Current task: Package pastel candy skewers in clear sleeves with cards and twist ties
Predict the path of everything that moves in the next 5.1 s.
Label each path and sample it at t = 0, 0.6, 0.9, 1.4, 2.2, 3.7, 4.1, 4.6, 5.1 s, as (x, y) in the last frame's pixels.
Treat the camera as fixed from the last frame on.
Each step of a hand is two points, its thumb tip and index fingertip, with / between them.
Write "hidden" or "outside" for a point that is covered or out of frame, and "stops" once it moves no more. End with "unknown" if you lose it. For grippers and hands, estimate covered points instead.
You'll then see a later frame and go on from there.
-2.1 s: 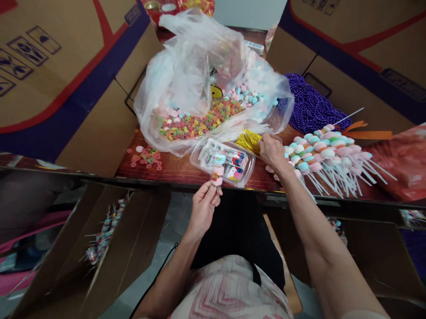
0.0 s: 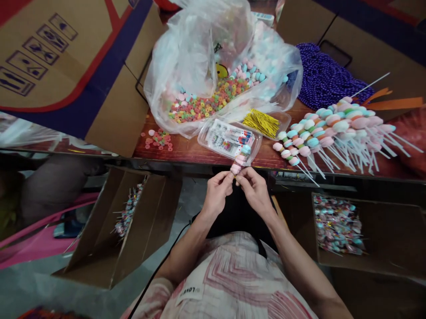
wrapped pastel candy skewer: (240, 161) (243, 163) (252, 178) (339, 208) hidden hidden hidden hidden hidden
gold twist tie: (235, 180) (236, 183) (270, 197) (320, 219) hidden hidden hidden hidden hidden
clear printed sleeve: hidden hidden (227, 149) (227, 149) (234, 150) (239, 171) (244, 173) (227, 166) (223, 166)
left hand: (236, 174)/(234, 177) (233, 168)/(242, 173) (243, 180)/(243, 195) (266, 172)/(266, 176) (235, 152)/(233, 148) (240, 166)/(235, 168) (239, 165)/(237, 170) (219, 158)/(221, 163) (215, 157)/(218, 164)
right hand: (239, 176)/(238, 180) (244, 179)/(240, 186) (257, 187)/(250, 193) (319, 223)/(313, 224) (261, 182)/(256, 182) (257, 171)/(257, 186) (258, 174)/(261, 193) (305, 168)/(304, 169) (288, 171)/(290, 171)

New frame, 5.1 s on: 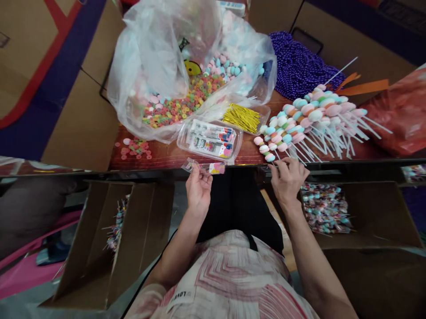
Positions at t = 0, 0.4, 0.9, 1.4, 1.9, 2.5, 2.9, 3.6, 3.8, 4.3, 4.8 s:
clear printed sleeve: (205, 167) (199, 166) (201, 168) (203, 171) (204, 172) (202, 170) (201, 170) (203, 171) (196, 167) (182, 162) (187, 158)
pastel candy skewer: (264, 149) (250, 163) (232, 178) (225, 179) (223, 179) (220, 180) (213, 177) (205, 168) (197, 164) (188, 162) (193, 160)
left hand: (194, 160)/(199, 166) (189, 159)/(195, 169) (193, 161)/(196, 167) (196, 165)/(200, 167) (197, 166)/(201, 169) (206, 168)/(208, 170) (207, 169)/(210, 169) (215, 175)/(218, 174) (212, 174)/(217, 173) (193, 173)/(199, 166) (198, 173)/(197, 177)
right hand: (271, 164)/(273, 164) (267, 174)/(263, 176) (254, 183)/(250, 186) (243, 187)/(242, 193) (239, 186)/(238, 193) (234, 190)/(235, 198) (227, 188)/(228, 195) (222, 194)/(222, 202) (216, 189)/(215, 195) (212, 169)/(214, 179) (246, 121)/(244, 119)

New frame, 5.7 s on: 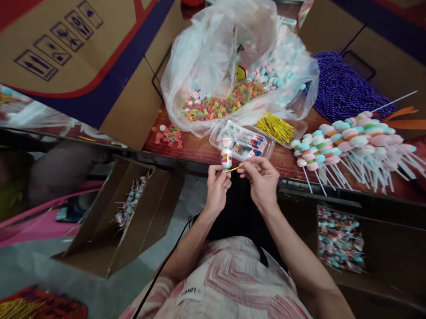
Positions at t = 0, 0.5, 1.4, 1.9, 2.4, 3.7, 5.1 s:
clear printed sleeve: (227, 154) (237, 160) (236, 162) (235, 168) (238, 184) hidden hidden
pastel candy skewer: (227, 154) (237, 160) (236, 162) (235, 168) (238, 184) hidden hidden
gold twist tie: (235, 167) (226, 173) (237, 181) (229, 188) hidden hidden hidden
clear printed sleeve: hidden hidden hidden (239, 150) (239, 150) (248, 153) (257, 180)
left hand: (230, 170)/(223, 171) (234, 175)/(230, 179) (237, 178)/(232, 181) (230, 177)/(236, 178) unknown
right hand: (245, 161)/(248, 160) (236, 177)/(236, 182) (241, 181)/(234, 182) (234, 184)/(232, 190) (240, 191)/(235, 198) (273, 187)/(273, 182) (275, 180)/(274, 197)

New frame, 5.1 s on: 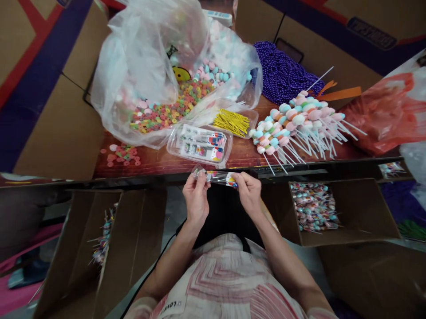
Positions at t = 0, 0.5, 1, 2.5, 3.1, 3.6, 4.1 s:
clear printed sleeve: (216, 177) (199, 169) (192, 169) (186, 179) (182, 175) (187, 173) (183, 172)
pastel candy skewer: (264, 141) (262, 140) (232, 167) (206, 184) (202, 185) (199, 180) (188, 173)
left hand: (204, 170)/(203, 174) (188, 163)/(190, 169) (180, 162)/(185, 171) (174, 172)/(179, 173) (188, 175)/(191, 176) (191, 175)/(197, 176) (189, 176)/(196, 173)
right hand: (236, 172)/(240, 188) (277, 157)/(275, 157) (253, 180)/(249, 181) (226, 194)/(224, 199) (220, 198)/(221, 206) (213, 194)/(214, 202) (209, 196)/(210, 205)

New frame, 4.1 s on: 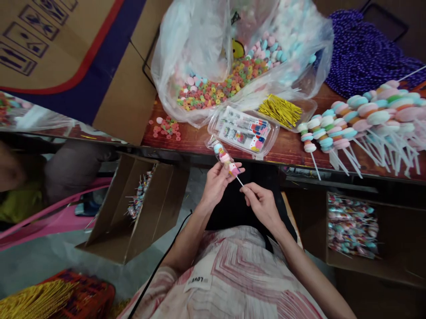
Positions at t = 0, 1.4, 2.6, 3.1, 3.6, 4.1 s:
clear printed sleeve: (224, 157) (219, 141) (228, 143) (241, 154) (245, 150) (256, 160)
pastel candy skewer: (225, 159) (219, 141) (228, 143) (241, 154) (245, 150) (256, 160)
gold twist tie: hidden hidden (282, 105) (235, 165) (239, 165) (251, 180)
left hand: (229, 162)/(233, 161) (222, 155)/(220, 159) (230, 158)/(227, 159) (237, 166)/(234, 168) (242, 162)/(236, 166) (251, 174)/(246, 175)
right hand: (242, 187)/(241, 195) (285, 117)/(283, 116) (282, 111)/(277, 115) (236, 165)/(241, 168) (245, 169)/(244, 173) (249, 175)/(247, 176)

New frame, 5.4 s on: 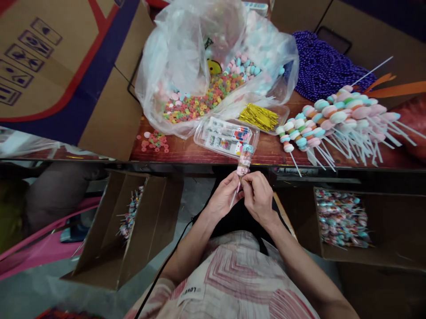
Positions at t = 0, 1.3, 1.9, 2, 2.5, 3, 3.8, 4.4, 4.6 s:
clear printed sleeve: (226, 144) (232, 147) (237, 161) (233, 162) (232, 172) (244, 177) (233, 161) (220, 160) (216, 163)
pastel candy skewer: hidden hidden hidden hidden (308, 133) (308, 133) (306, 134) (259, 167) (253, 175)
left hand: (239, 175)/(243, 176) (233, 146)/(229, 144) (239, 159)/(234, 163) (236, 166)/(232, 173) (232, 166)/(229, 174) (237, 169)/(234, 175) (224, 156)/(223, 164) (212, 155)/(212, 162) (211, 157)/(211, 161)
right hand: (245, 182)/(241, 186) (308, 191)/(304, 188) (250, 159)/(247, 161) (249, 161)/(248, 164) (248, 169)/(250, 182) (262, 172)/(265, 190) (318, 148)/(315, 150) (282, 181)/(276, 180) (277, 185)/(272, 185)

